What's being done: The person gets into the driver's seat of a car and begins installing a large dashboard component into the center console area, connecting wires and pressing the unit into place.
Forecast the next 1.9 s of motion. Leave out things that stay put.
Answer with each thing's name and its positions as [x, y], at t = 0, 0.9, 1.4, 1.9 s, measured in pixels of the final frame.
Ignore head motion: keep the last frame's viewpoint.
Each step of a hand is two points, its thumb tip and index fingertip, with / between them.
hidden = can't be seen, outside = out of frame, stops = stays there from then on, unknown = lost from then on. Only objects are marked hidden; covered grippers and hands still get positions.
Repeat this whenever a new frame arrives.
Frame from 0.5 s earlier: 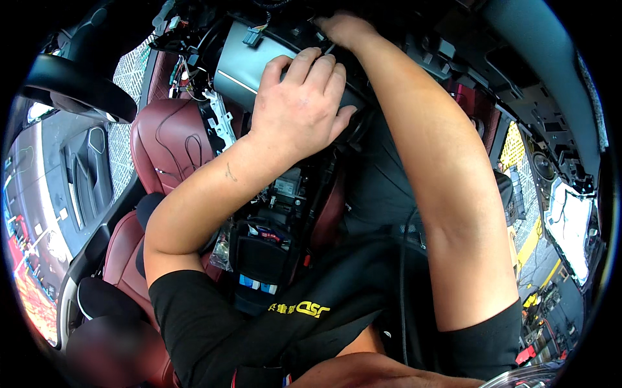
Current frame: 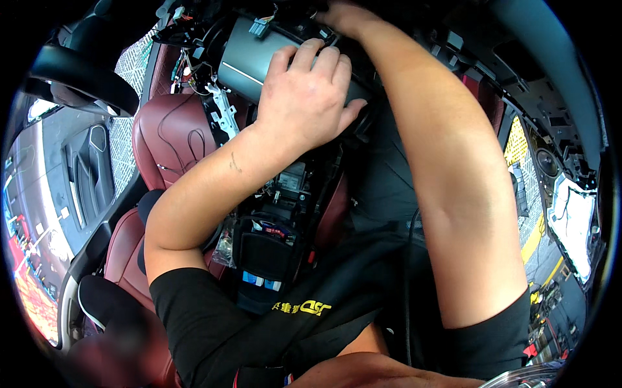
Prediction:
right hand: [310, 16]/[321, 8] [306, 12]/[318, 2] [320, 36]/[324, 25] [322, 42]/[320, 31]

